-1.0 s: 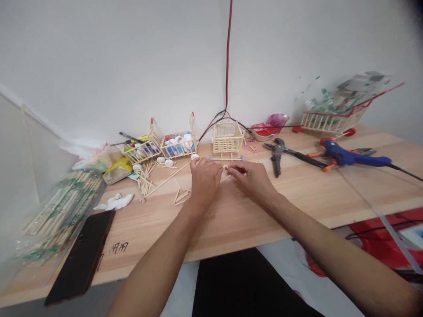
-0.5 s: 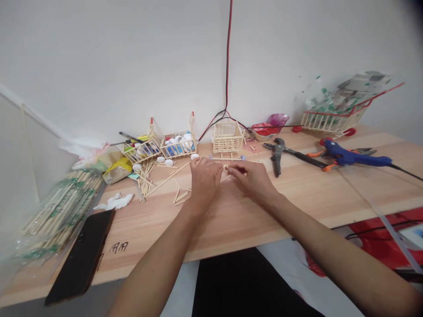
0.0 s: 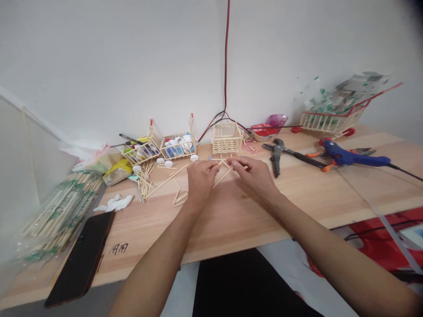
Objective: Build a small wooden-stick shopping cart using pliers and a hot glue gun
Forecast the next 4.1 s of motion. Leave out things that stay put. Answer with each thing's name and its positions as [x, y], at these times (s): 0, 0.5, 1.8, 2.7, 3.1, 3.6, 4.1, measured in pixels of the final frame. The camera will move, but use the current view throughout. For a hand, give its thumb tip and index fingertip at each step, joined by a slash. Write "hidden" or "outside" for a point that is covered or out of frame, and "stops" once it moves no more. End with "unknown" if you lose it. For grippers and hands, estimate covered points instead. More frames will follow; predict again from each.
rectangular wooden stick frame: [221, 173] [222, 173] [219, 162] [212, 154] [216, 154] [224, 155] [225, 147]
left hand: [219, 165]/[224, 167] [222, 167]/[226, 165] [214, 161]/[214, 162] [214, 159]/[214, 160] [218, 161]/[218, 161] [189, 151]/[190, 147] [198, 147]/[200, 142]
right hand: [233, 163]/[228, 161] [231, 166]/[228, 166] [228, 169]/[228, 172] [224, 172]/[224, 172] [224, 169]/[227, 172] [232, 165]/[235, 170] [239, 155]/[243, 161]

